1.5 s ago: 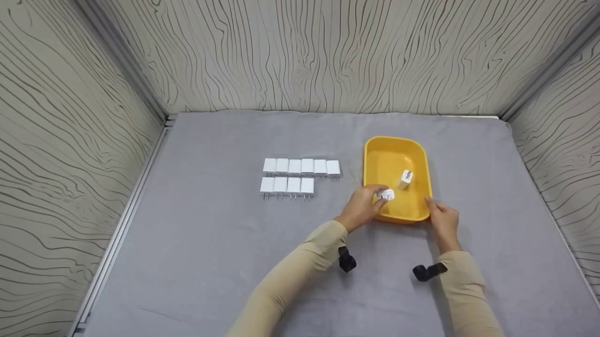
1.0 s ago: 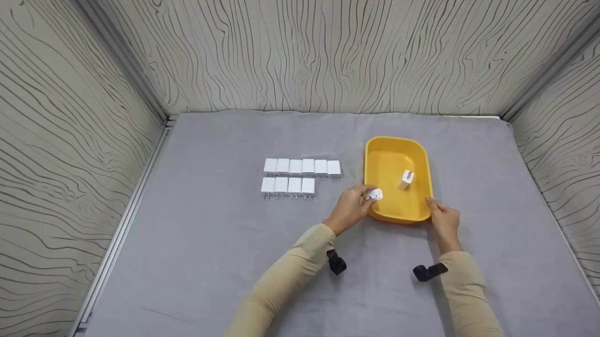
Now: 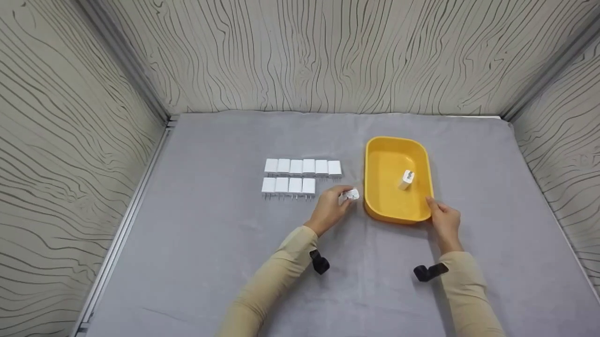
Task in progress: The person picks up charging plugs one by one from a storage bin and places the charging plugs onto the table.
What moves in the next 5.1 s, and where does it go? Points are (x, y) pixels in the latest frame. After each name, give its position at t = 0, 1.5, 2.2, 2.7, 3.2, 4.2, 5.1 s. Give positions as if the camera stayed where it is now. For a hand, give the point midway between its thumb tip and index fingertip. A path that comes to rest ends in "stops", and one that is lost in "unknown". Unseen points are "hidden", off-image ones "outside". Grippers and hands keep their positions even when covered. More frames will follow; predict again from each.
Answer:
white charging plug: (351, 195) (325, 187) stops
left hand: (360, 202) (332, 198) (329, 197) (328, 199) (329, 200) (313, 213) (280, 220)
right hand: (434, 209) (433, 210) (436, 207) (436, 208) (435, 208) (442, 200) (427, 194)

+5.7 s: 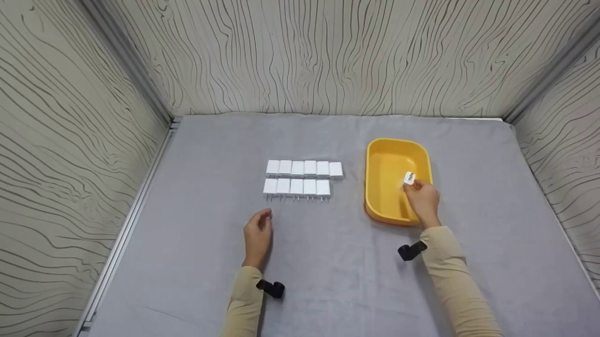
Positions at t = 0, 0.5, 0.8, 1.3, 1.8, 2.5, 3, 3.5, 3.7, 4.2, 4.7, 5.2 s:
white charging plug: (409, 180) (409, 179) (409, 179) (408, 178) (407, 179) (399, 181) (381, 179) (368, 179) (363, 179) (352, 184) (345, 188) (339, 191)
right hand: (417, 192) (413, 192) (413, 191) (412, 192) (412, 193) (405, 193) (389, 188) (376, 189) (370, 190) (359, 194) (351, 197) (346, 202)

